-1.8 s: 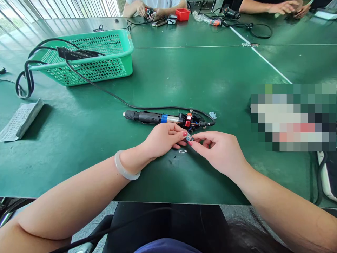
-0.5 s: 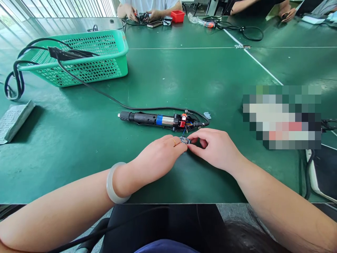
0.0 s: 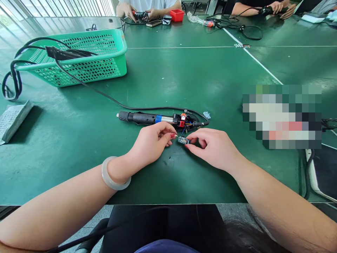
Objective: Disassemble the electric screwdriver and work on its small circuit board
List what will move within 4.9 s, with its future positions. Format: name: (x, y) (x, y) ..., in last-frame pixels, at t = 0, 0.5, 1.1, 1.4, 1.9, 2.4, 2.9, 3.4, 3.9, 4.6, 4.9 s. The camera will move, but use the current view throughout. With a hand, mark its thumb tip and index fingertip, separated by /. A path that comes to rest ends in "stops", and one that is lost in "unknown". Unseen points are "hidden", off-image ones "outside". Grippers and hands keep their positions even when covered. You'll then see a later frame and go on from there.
small rectangular metal clip: (175, 136) (179, 138) hidden hidden hidden (182, 140) hidden hidden hidden hidden hidden
left hand: (173, 134)/(175, 137) (176, 136)/(181, 135) (180, 139)/(184, 139) (180, 139)/(184, 139) (180, 140)/(184, 139) (180, 141)/(181, 135) (181, 141)/(180, 138) (182, 141)/(181, 139) (180, 142)/(180, 138) stops

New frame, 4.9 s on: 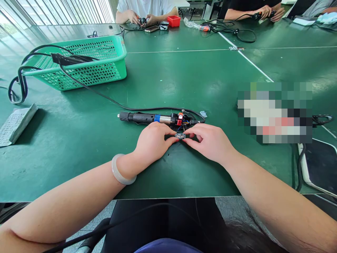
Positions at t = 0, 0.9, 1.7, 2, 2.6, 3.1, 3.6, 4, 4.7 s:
black electric screwdriver: (157, 119) (157, 119) (138, 130) (109, 142) (99, 145) (99, 145) (100, 145) (99, 146) (103, 144)
small blue-grey circuit board module: (180, 136) (174, 132) (133, 151) hidden hidden hidden hidden (71, 168) (88, 178)
left hand: (177, 138)/(175, 135) (178, 135)/(173, 132) (134, 154)/(133, 152) (92, 166)/(97, 161) (65, 179)/(84, 167) (78, 170)/(83, 165) (77, 168)/(80, 164) (73, 169)/(76, 163) (90, 179)/(95, 170)
right hand: (185, 139)/(184, 136) (198, 125)/(198, 117) (167, 162)/(162, 158) (108, 187)/(107, 179) (97, 191)/(96, 183) (98, 191)/(97, 183) (98, 191)/(96, 182) (98, 191)/(97, 183) (111, 186)/(106, 180)

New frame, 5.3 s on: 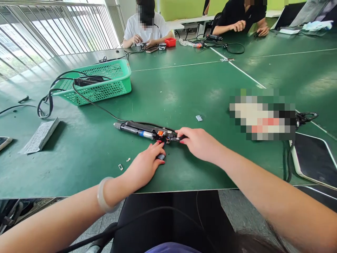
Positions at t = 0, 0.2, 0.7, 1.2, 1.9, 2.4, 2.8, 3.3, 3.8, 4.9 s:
black electric screwdriver: (145, 133) (154, 129) (157, 128) (157, 128) (158, 127) (158, 127) (157, 127) (158, 123) (157, 124) (157, 121)
small blue-grey circuit board module: (161, 157) (177, 152) (150, 167) (158, 172) (167, 139) (188, 166) (190, 152) (160, 134) (161, 137) (160, 137)
small rectangular metal clip: (121, 167) (121, 167) (121, 167) (137, 163) (163, 156) (166, 152) (168, 149) (171, 146) stops
left hand: (161, 158)/(164, 158) (177, 155)/(180, 154) (152, 166)/(153, 167) (161, 172)/(159, 172) (172, 140)/(171, 141) (190, 171)/(191, 167) (187, 151)/(189, 149) (160, 135)/(162, 133) (164, 140)/(165, 138) (164, 139)/(164, 137)
right hand: (183, 139)/(177, 141) (193, 131)/(190, 133) (195, 127)/(194, 128) (194, 127)/(194, 128) (195, 122)/(193, 123) (194, 123)/(192, 124) (192, 126)/(192, 124) (192, 118)/(185, 116) (190, 121)/(184, 122) (197, 117)/(192, 121)

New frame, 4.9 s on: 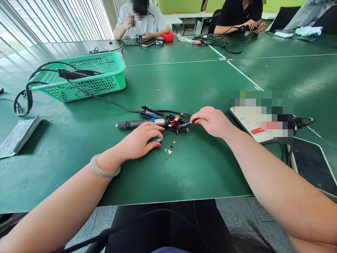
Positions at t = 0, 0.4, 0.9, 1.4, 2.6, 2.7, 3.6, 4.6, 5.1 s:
small blue-grey circuit board module: (157, 140) (158, 141) (158, 140) (158, 141) hidden hidden (157, 153) stops
left hand: (161, 143)/(161, 141) (162, 144)/(163, 142) (162, 144)/(163, 142) (163, 144)/(163, 143) (161, 135)/(158, 146) (166, 150)/(164, 156) (173, 110)/(172, 115) (174, 113)/(169, 120) (176, 114)/(170, 121)
right hand: (197, 120)/(191, 124) (196, 123)/(190, 128) (195, 117)/(192, 122) (192, 122)/(190, 124) (181, 127)/(184, 127) (182, 128)/(184, 126) (185, 122)/(183, 123) (182, 125)/(181, 124) (179, 125)/(179, 128)

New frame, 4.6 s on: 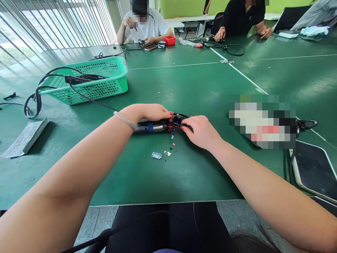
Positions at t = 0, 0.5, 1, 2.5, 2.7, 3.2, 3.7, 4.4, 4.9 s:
black electric screwdriver: (152, 127) (151, 127) (151, 127) (152, 129) (152, 129) (154, 134) (150, 135) (150, 135) (147, 135)
left hand: (173, 116)/(169, 123) (175, 117)/(169, 123) (173, 114)/(170, 123) (175, 116)/(172, 126) (175, 115)/(173, 125) (178, 120)/(175, 127) (171, 134)/(166, 124) (170, 135)/(166, 132) (165, 138)/(165, 134)
right hand: (181, 127)/(180, 127) (178, 128)/(179, 130) (177, 130)/(176, 132) (180, 126)/(181, 133) (181, 125)/(183, 128) (186, 122)/(186, 123) (183, 123)/(188, 125) (186, 123)/(176, 119) (185, 122)/(179, 122)

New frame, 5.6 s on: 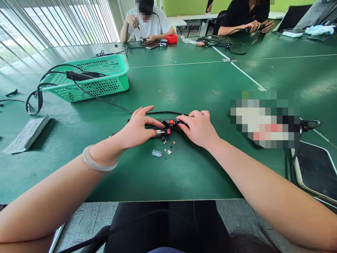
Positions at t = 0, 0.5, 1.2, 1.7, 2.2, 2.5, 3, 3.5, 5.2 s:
left hand: (157, 131)/(163, 127) (155, 138)/(152, 134) (149, 137)/(153, 131) (139, 140)/(138, 130) (128, 140)/(130, 131) (120, 138)/(121, 131) (118, 138)/(115, 135) (116, 137)/(114, 133) (119, 140)/(119, 136)

